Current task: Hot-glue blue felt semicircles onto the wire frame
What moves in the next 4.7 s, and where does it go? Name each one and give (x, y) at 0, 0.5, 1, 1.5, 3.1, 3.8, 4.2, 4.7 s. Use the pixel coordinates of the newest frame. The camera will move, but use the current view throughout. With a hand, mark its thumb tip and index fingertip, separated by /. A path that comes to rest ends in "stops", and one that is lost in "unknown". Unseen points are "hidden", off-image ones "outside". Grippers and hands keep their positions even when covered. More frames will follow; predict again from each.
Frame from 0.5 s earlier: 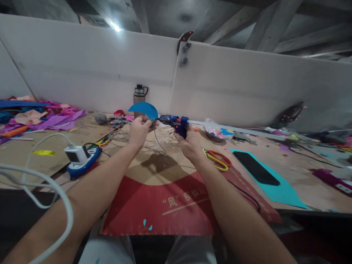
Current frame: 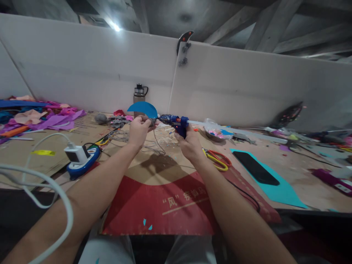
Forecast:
blue felt semicircle on wire frame: (144, 109) (145, 109) (144, 109) (147, 109) (146, 109) (148, 109) (157, 115) (158, 114)
blue hot glue gun: (177, 122) (177, 123) (178, 122) (175, 124) (179, 123) (178, 138) (177, 138) (175, 139)
left hand: (153, 119)/(150, 120) (153, 119)/(150, 121) (153, 120)/(150, 120) (155, 120)/(153, 122) (154, 121)/(153, 122) (155, 121)/(153, 121) (158, 126)/(159, 124) (166, 126)/(161, 125)
right hand: (176, 133)/(177, 122) (176, 133)/(176, 125) (176, 133)/(176, 125) (174, 135)/(174, 125) (176, 132)/(175, 128) (179, 141)/(181, 142) (163, 127)/(166, 126) (175, 126)/(174, 128)

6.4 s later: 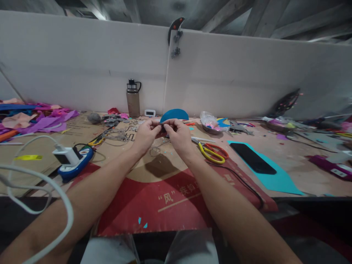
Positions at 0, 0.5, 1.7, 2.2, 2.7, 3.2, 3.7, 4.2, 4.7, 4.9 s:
blue felt semicircle on wire frame: (173, 114) (172, 114) (157, 106) (157, 105) (166, 115) (170, 113) (171, 114) (171, 113) (170, 116) (170, 118)
left hand: (164, 126)/(162, 125) (162, 124)/(159, 125) (146, 117)/(143, 119) (146, 116)/(143, 118) (155, 122)/(154, 122) (158, 122)/(155, 123) (159, 123)/(155, 125) (159, 124)/(156, 124) (161, 124)/(159, 124) (167, 130)/(161, 125)
right hand: (166, 124)/(163, 125) (169, 123)/(169, 126) (162, 133)/(160, 138) (174, 143)/(178, 138) (159, 124)/(162, 124) (167, 122)/(164, 123) (169, 121)/(166, 124) (168, 122)/(165, 124) stops

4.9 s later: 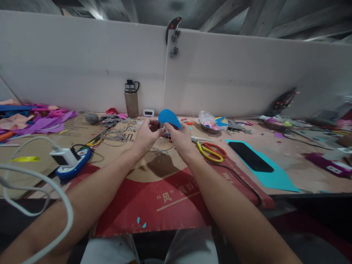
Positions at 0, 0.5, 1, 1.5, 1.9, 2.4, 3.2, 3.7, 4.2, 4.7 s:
blue felt semicircle on wire frame: (168, 117) (153, 115) (153, 114) (153, 113) (154, 113) (155, 113) (163, 116) (169, 116) (172, 118) (173, 118)
left hand: (166, 129)/(159, 124) (164, 127)/(159, 127) (165, 128)/(158, 126) (165, 127)/(157, 126) (165, 126)/(163, 127) (159, 125)/(162, 124) (166, 129)/(164, 125) (163, 126)/(164, 126) (162, 124)/(163, 124) (165, 127)/(164, 123)

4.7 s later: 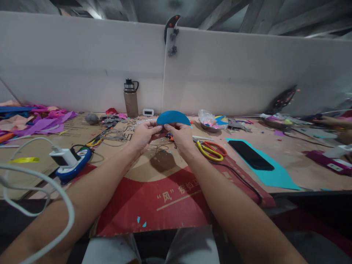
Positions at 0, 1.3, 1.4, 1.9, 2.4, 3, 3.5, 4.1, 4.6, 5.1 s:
blue felt semicircle on wire frame: (173, 117) (152, 108) (151, 108) (152, 112) (153, 112) (154, 112) (153, 112) stops
blue hot glue gun: (171, 138) (172, 132) (177, 128) (177, 112) (167, 120) stops
left hand: (164, 126)/(163, 122) (144, 118)/(145, 117) (144, 118)/(144, 118) (146, 120)/(145, 120) (150, 121)/(149, 122) (150, 120)/(149, 121) (149, 119)/(149, 121) (148, 117)/(147, 119) stops
right hand: (165, 124)/(164, 125) (173, 135)/(178, 137) (177, 132)/(179, 134) (172, 127)/(170, 120) (165, 130)/(165, 122) (165, 131)/(164, 123) (166, 130)/(165, 122) (168, 130)/(167, 121) stops

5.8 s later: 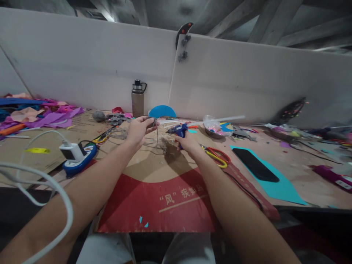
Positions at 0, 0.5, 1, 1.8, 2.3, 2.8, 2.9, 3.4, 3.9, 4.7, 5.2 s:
blue felt semicircle on wire frame: (162, 111) (167, 115) (170, 120) (174, 117) (175, 117) (175, 121) (176, 121) (165, 117) (164, 115) (150, 110) (145, 107)
blue hot glue gun: (179, 131) (183, 137) (188, 140) hidden hidden hidden hidden hidden hidden hidden (182, 140)
left hand: (155, 118)/(155, 119) (159, 120)/(158, 120) (162, 124)/(162, 123) (164, 123)/(164, 124) (163, 125)/(166, 125) (169, 126)/(169, 128) (170, 129)/(167, 127) (169, 132)/(167, 133) (170, 128)/(166, 131) (157, 120)/(154, 120) (152, 117)/(151, 119)
right hand: (176, 136)/(176, 135) (186, 138)/(190, 139) (162, 128)/(167, 128) (171, 124)/(169, 128) (171, 125)/(169, 127) (172, 125)/(170, 129) (172, 126)/(171, 130) (170, 130)/(164, 129) (172, 130)/(166, 128) (174, 135)/(176, 140) (183, 138)/(182, 141)

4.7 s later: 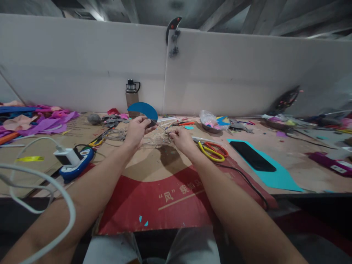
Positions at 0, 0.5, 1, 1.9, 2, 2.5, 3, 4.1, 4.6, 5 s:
blue hot glue gun: hidden (178, 137) (177, 133) (173, 122) stops
right hand: (170, 133)/(172, 138) (179, 135)/(179, 139) unknown

